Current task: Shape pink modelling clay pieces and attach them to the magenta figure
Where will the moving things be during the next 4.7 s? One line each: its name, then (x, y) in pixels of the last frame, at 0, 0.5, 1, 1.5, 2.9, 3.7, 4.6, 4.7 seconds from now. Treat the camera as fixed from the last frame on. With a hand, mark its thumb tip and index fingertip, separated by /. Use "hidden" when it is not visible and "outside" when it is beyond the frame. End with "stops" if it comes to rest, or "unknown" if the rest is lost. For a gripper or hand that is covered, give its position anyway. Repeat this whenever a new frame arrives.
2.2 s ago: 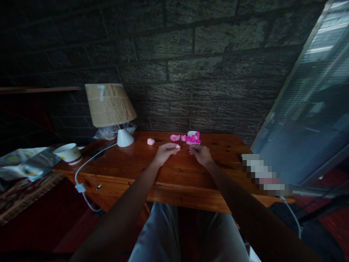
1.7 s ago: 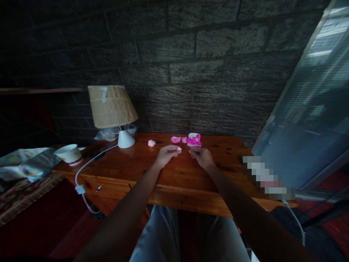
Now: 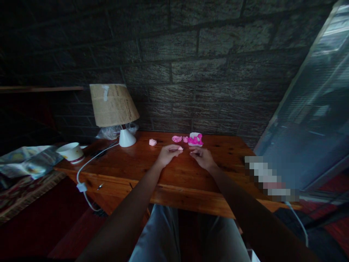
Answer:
pink clay rosebud: (181, 148) (181, 149) (181, 149) (180, 150) (181, 149) (186, 159) stops
small pink clay petal: hidden hidden hidden hidden hidden (190, 155) (194, 162) (194, 162)
left hand: (184, 152)/(181, 149) (184, 153)/(182, 150) (184, 152)/(182, 150) (184, 153)/(182, 150) (184, 153)/(181, 150) (190, 165)/(187, 160) stops
right hand: (190, 153)/(187, 150) (190, 152)/(189, 150) (190, 152)/(190, 151) (191, 154)/(189, 150) (191, 155)/(189, 152) (188, 157)/(187, 155) (193, 163)/(191, 162) (194, 163)/(191, 161)

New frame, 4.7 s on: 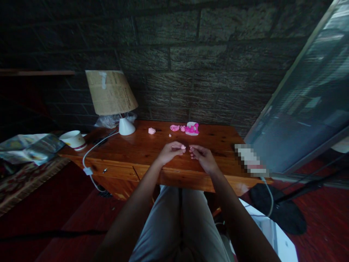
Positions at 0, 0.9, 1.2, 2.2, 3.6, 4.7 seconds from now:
right hand: (190, 149)/(188, 148) (188, 151)/(188, 155) (187, 150)/(188, 155) (187, 152)/(186, 152) (186, 153)/(186, 154) (186, 152)/(187, 156)

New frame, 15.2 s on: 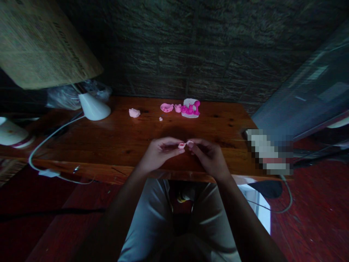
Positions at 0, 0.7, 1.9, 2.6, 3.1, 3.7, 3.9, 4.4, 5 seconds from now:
right hand: (189, 144)/(186, 143) (190, 144)/(188, 147) (188, 146)/(184, 145) (187, 149)/(184, 146) (187, 150)/(181, 145) (184, 154)/(183, 149) (183, 153)/(184, 150) (187, 152)/(186, 148) (188, 150)/(183, 144)

